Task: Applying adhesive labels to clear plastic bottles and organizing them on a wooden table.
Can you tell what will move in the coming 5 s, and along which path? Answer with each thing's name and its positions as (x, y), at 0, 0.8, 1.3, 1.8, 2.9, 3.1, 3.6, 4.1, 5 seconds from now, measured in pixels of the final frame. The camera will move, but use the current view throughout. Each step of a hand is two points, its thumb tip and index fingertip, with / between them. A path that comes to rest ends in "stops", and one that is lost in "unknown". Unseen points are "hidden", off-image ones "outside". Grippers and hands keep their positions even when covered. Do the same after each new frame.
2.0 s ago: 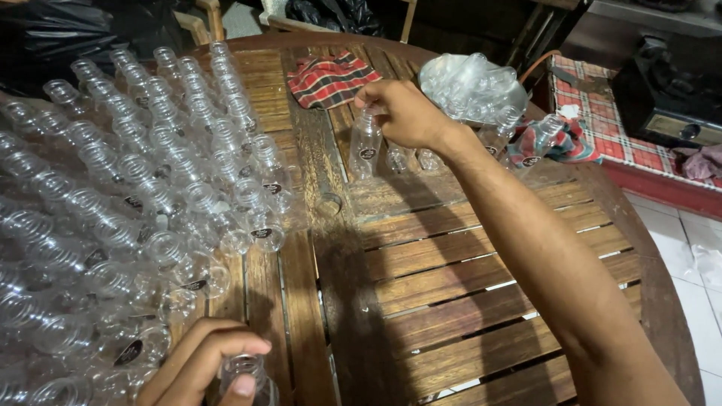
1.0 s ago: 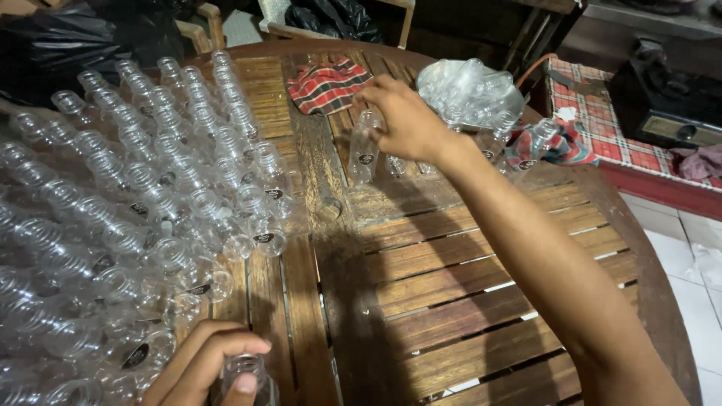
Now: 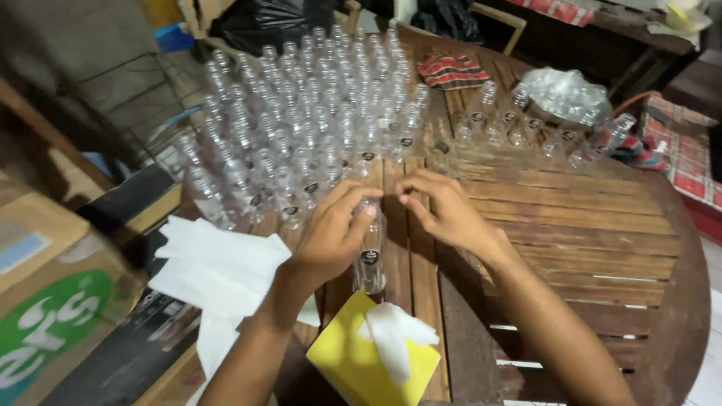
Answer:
clear plastic bottle with round black label: (369, 250) (332, 235) (382, 237) (352, 239) (412, 208) (430, 174) (444, 145) (452, 185) (455, 177)
clear plastic bottle with round black label: (370, 144) (365, 218) (421, 234) (390, 234) (449, 206) (462, 173) (494, 102) (509, 105) (511, 103)
left hand: (370, 205)/(382, 193) (328, 185)/(336, 174) (381, 180)/(394, 177) (351, 180)/(361, 177) (414, 151)/(425, 151) (432, 120)/(442, 124) (441, 105)/(449, 112) (439, 153)/(445, 159) (444, 152)/(447, 161)
right hand: (400, 200)/(391, 193) (373, 185)/(354, 162) (422, 189)/(403, 174) (393, 191)/(374, 176) (452, 162)/(433, 151) (468, 137)/(451, 127) (504, 95)/(490, 80) (519, 109)/(514, 89) (525, 116)/(513, 91)

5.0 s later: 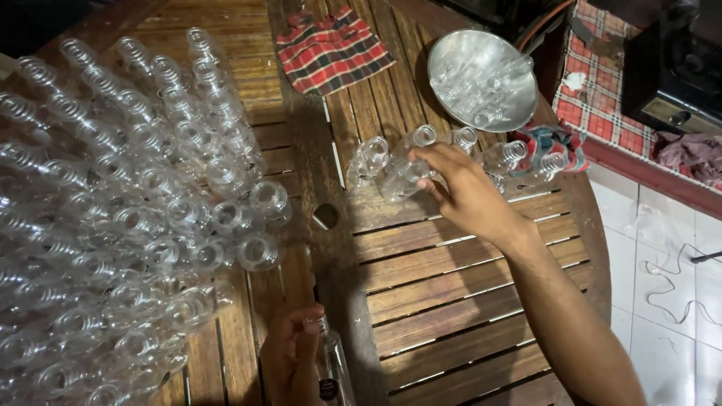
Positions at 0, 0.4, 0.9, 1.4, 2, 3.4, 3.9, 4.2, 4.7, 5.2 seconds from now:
clear plastic bottle with round black label: (332, 370) (333, 372) (330, 372) (324, 349) (321, 354) outside outside outside outside outside
clear plastic bottle with round black label: (406, 178) (402, 183) (417, 74) (368, 123) (365, 123) (351, 190) stops
left hand: (310, 324)/(322, 314) (313, 328)/(323, 317) (311, 335)/(321, 324) (306, 322)/(319, 317) (302, 323)/(316, 321) outside outside outside outside outside
right hand: (428, 191)/(407, 154) (420, 199)/(404, 164) (448, 75)/(431, 40) (400, 122)/(364, 91) (388, 122)/(360, 93) (252, 377)/(230, 365) (252, 401)/(228, 383) (247, 378)/(227, 357) outside outside

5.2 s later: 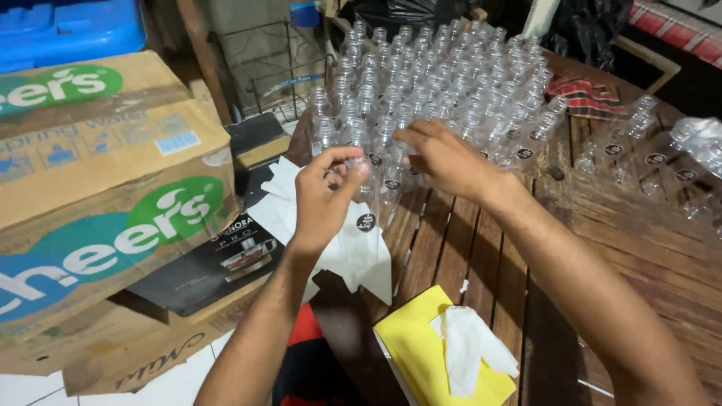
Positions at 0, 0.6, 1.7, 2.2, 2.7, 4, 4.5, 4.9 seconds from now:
clear plastic bottle with round black label: (362, 212) (444, 221) (514, 235) (510, 234) (506, 234) (520, 234) stops
clear plastic bottle with round black label: (394, 175) (490, 215) (566, 249) (561, 249) (558, 248) (576, 244) (570, 243) (569, 245)
left hand: (366, 165)/(360, 150) (461, 166)/(454, 153) (547, 172)/(547, 164) (541, 173)/(540, 165) (537, 173)/(536, 166) (546, 175)/(549, 169) (541, 175)/(543, 170) (537, 176)/(540, 171)
right hand: (404, 162)/(393, 140) (510, 174)/(493, 155) (600, 200)/(592, 198) (595, 201)/(584, 196) (590, 199)/(582, 196) (601, 196)/(591, 191) (596, 197)/(585, 191) (595, 200)/(588, 193)

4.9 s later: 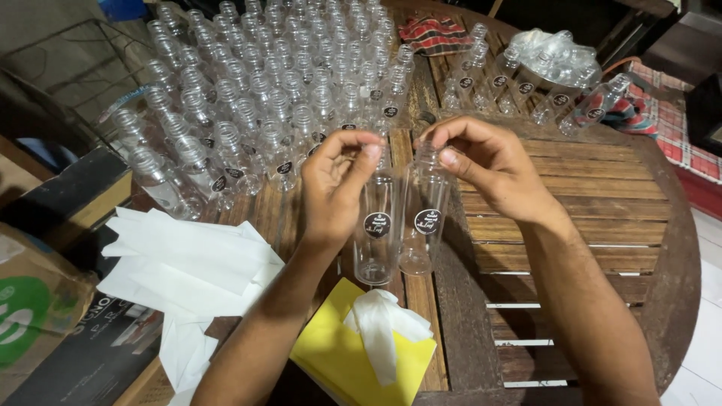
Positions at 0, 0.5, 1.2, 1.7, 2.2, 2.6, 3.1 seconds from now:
clear plastic bottle with round black label: (377, 218) (411, 219) (443, 222) (410, 206) (402, 206) (410, 207) (409, 205)
clear plastic bottle with round black label: (424, 213) (462, 215) (494, 227) (442, 210) (436, 211) (444, 211) (443, 209)
left hand: (377, 149)/(382, 140) (418, 151)/(420, 141) (457, 159)/(459, 150) (414, 194)/(418, 172) (396, 246)/(382, 182) (412, 202)/(408, 153) (413, 192)/(425, 177)
right hand: (440, 154)/(433, 148) (475, 163)/(466, 149) (507, 178)/(500, 160) (443, 214)/(453, 170) (432, 249)/(440, 189) (480, 197)/(479, 162) (455, 198)/(446, 174)

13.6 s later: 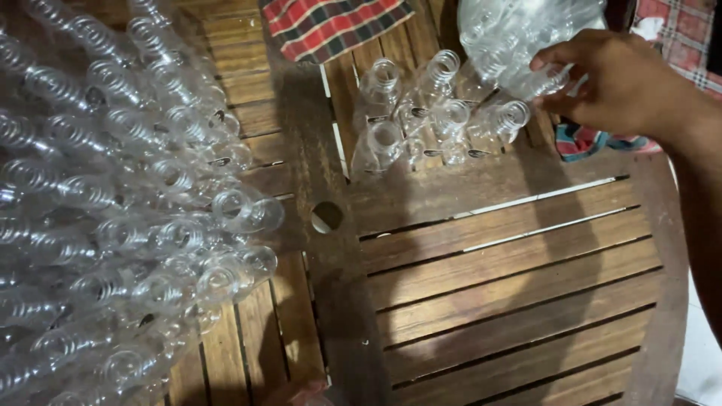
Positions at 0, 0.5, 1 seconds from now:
clear plastic bottle with round black label: (530, 86) (515, 87) hidden
right hand: (542, 107)/(535, 67) (474, 97)/(483, 62) (302, 225)/(305, 193)

